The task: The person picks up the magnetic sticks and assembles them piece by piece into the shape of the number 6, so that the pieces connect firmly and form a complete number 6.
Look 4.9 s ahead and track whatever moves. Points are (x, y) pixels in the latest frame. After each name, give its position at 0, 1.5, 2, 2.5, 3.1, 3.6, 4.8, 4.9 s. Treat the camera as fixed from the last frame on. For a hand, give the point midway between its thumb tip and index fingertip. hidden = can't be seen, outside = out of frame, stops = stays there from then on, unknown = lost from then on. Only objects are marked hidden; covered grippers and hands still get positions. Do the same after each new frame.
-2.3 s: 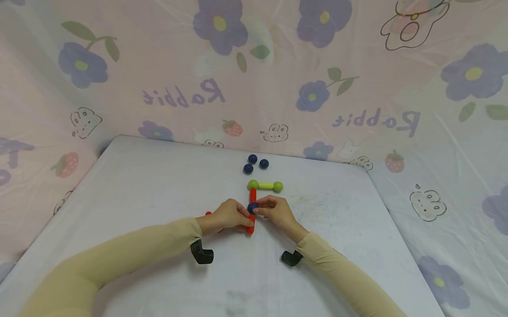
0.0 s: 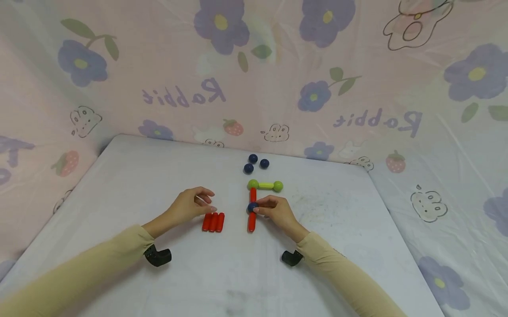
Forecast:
dark blue magnetic ball: (264, 164) (264, 164) (264, 164) (264, 164) (264, 163) (264, 163) (261, 191) (261, 198)
left hand: (216, 205) (249, 216) (254, 224) stops
right hand: (257, 208) (263, 198) (271, 168) (269, 158) (268, 161) (268, 161) (265, 192) (264, 198)

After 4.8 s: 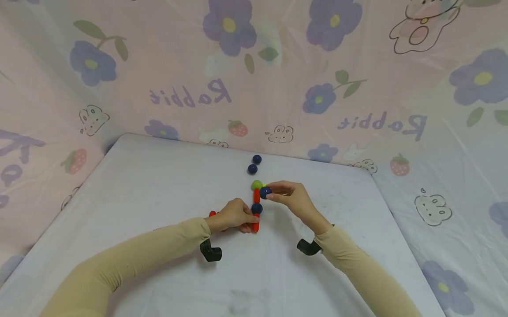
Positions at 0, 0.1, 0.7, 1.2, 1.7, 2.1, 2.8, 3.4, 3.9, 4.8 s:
dark blue magnetic ball: (265, 192) (265, 199) (254, 241) (254, 241) (255, 238) stops
left hand: (259, 225) (259, 224) (258, 225) (258, 224) (258, 224) (258, 224) (259, 230) (258, 236) stops
right hand: (269, 193) (268, 198) (258, 242) (258, 243) (259, 239) (260, 239) (270, 209) (250, 197) (231, 207) (227, 220)

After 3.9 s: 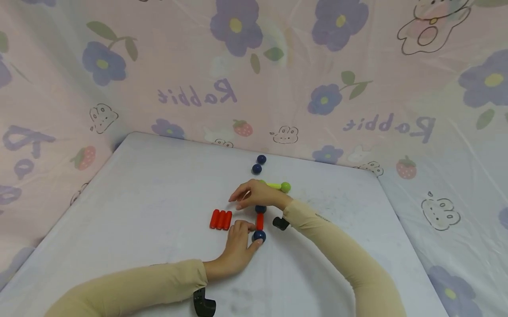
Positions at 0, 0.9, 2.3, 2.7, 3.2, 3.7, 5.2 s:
red magnetic stick: (227, 220) (228, 221) (280, 207) (277, 209) stops
right hand: (235, 206) (231, 219) (287, 211) (284, 213) (281, 213) (281, 213) (239, 205)

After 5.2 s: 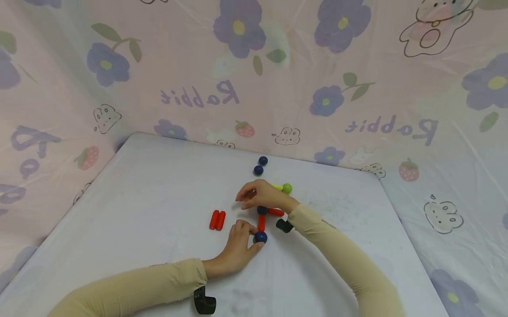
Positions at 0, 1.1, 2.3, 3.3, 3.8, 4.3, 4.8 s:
red magnetic stick: (221, 220) (219, 220) (223, 215) (276, 219) (278, 237) (276, 240) (276, 240)
right hand: (241, 206) (222, 219) (226, 214) (281, 221) (285, 240) (282, 243) (281, 244)

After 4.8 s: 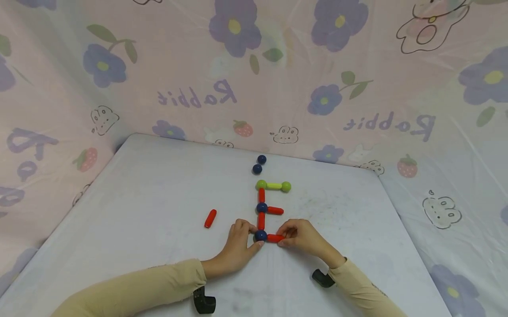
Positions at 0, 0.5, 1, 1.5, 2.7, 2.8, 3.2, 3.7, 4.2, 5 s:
dark blue magnetic ball: (257, 169) (257, 169) (257, 169) (257, 169) (257, 168) (257, 168) (262, 167) (272, 171) (286, 192) (291, 209)
left hand: (263, 239) (260, 229) (270, 209) (277, 210) stops
right hand: (280, 242) (284, 219) (274, 175) (263, 163) (259, 166) (260, 166) (265, 164) (276, 169) (290, 191) (294, 208)

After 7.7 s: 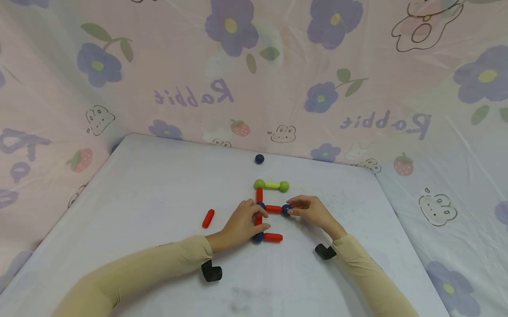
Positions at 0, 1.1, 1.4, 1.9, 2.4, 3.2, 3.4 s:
left hand: (271, 224) (260, 239) stops
right hand: (290, 207) (229, 196) (214, 207) (208, 218) (207, 222) (207, 221) (209, 215)

